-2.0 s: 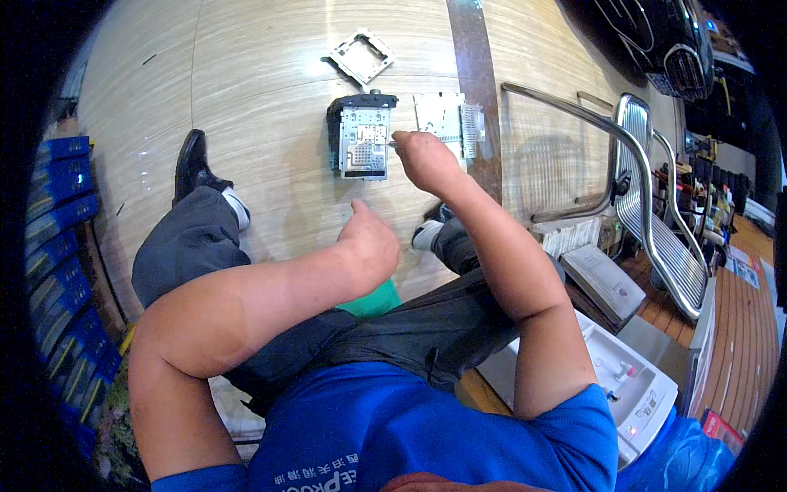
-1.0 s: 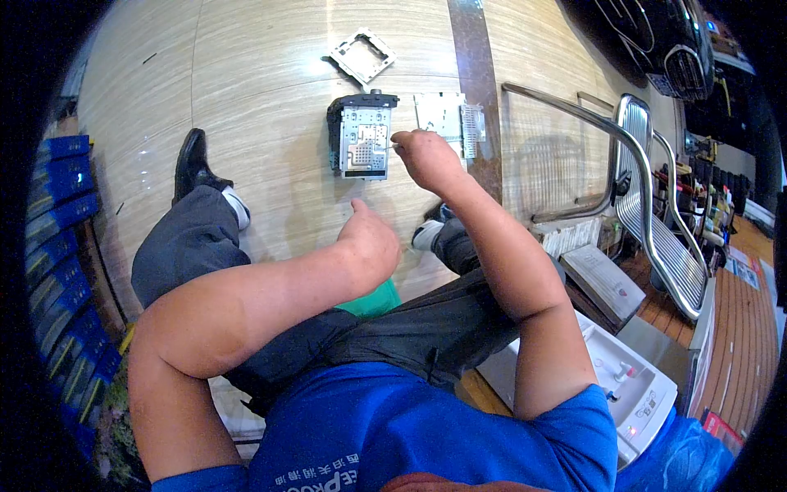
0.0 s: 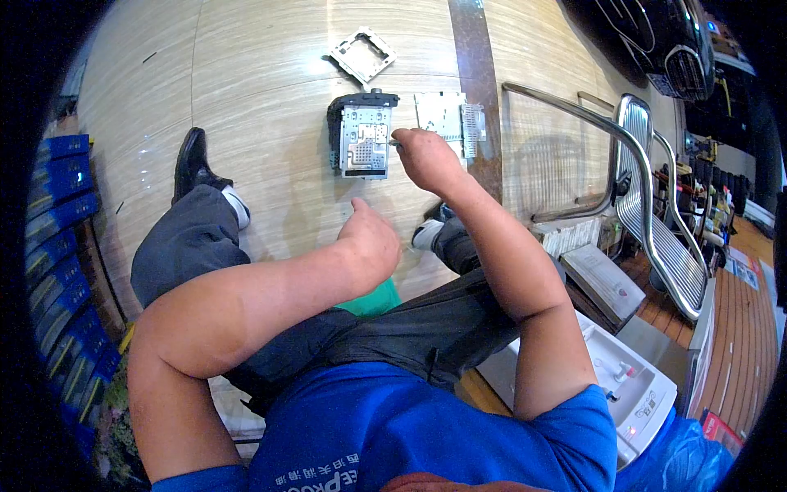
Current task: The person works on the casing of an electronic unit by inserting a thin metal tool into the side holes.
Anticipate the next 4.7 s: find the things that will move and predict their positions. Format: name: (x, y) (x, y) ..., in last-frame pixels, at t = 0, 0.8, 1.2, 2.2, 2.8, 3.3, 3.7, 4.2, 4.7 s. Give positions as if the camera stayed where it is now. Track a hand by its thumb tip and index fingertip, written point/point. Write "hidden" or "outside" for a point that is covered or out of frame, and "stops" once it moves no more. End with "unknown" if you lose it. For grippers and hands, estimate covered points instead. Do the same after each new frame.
small thin metal screwdriver: (395, 143) (394, 145) (393, 145) (394, 144) (395, 147) (396, 151) (434, 116) (385, 156) (398, 184)
right hand: (406, 148)/(402, 145) (409, 152)/(403, 148) (401, 152)/(403, 150) (396, 150)/(404, 148) (395, 151)/(406, 151) (402, 148)/(407, 148) (439, 112)/(441, 112) (393, 153)/(393, 146) (416, 189)/(412, 189)

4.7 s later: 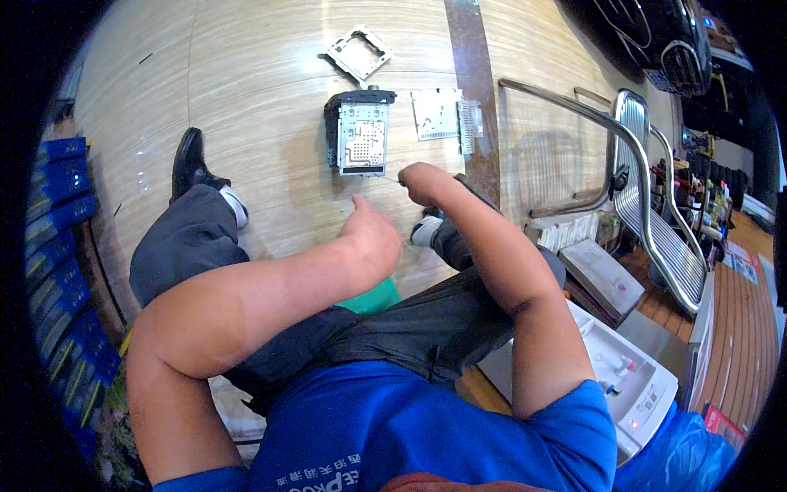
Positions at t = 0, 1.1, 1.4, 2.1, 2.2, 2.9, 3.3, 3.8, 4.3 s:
small thin metal screwdriver: (396, 181) (431, 133) (428, 132) (466, 53) (475, 46) (409, 122) (450, 101) (451, 92) (449, 95)
left hand: (380, 249)/(378, 233) (360, 250)/(358, 241) (360, 245)/(356, 232) (367, 257)/(363, 247) (368, 257)/(362, 247) (387, 138)/(374, 135) (441, 120)/(437, 115) (441, 100)/(443, 101) (440, 87)/(438, 101)
right hand: (414, 186)/(410, 185) (429, 132)/(433, 132) (427, 129)/(430, 131) (437, 60)/(436, 64) (447, 48)/(447, 52) (410, 129)/(412, 123) (459, 109)/(462, 94) (460, 105)/(462, 83) (450, 101)/(454, 82)

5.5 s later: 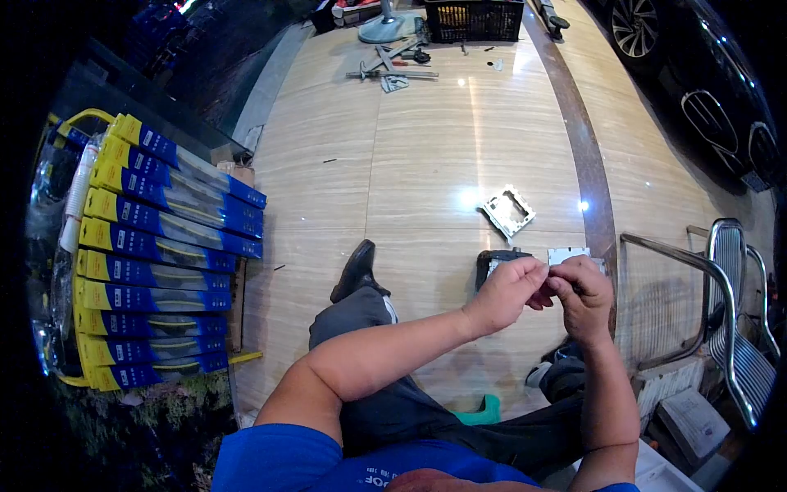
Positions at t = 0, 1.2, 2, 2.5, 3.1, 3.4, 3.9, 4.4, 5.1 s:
small thin metal screwdriver: (548, 277) (550, 283) (560, 272) (508, 276) (508, 288) (509, 288) (517, 282) (537, 292) (522, 295)
left hand: (544, 265)/(552, 283) (547, 273)/(544, 288) (538, 298)/(536, 303) (488, 389)/(487, 382) (492, 378)/(492, 371) (492, 379)/(492, 371) (490, 378)/(491, 370) (493, 303)/(493, 291) (498, 297)/(496, 292)
right hand: (550, 282)/(553, 273) (547, 288)/(555, 284) (558, 271)/(561, 270) (507, 292)/(510, 291) (507, 300)/(513, 298) (507, 299)/(513, 298) (514, 290)/(520, 285) (551, 308)/(548, 299) (538, 307)/(535, 294)

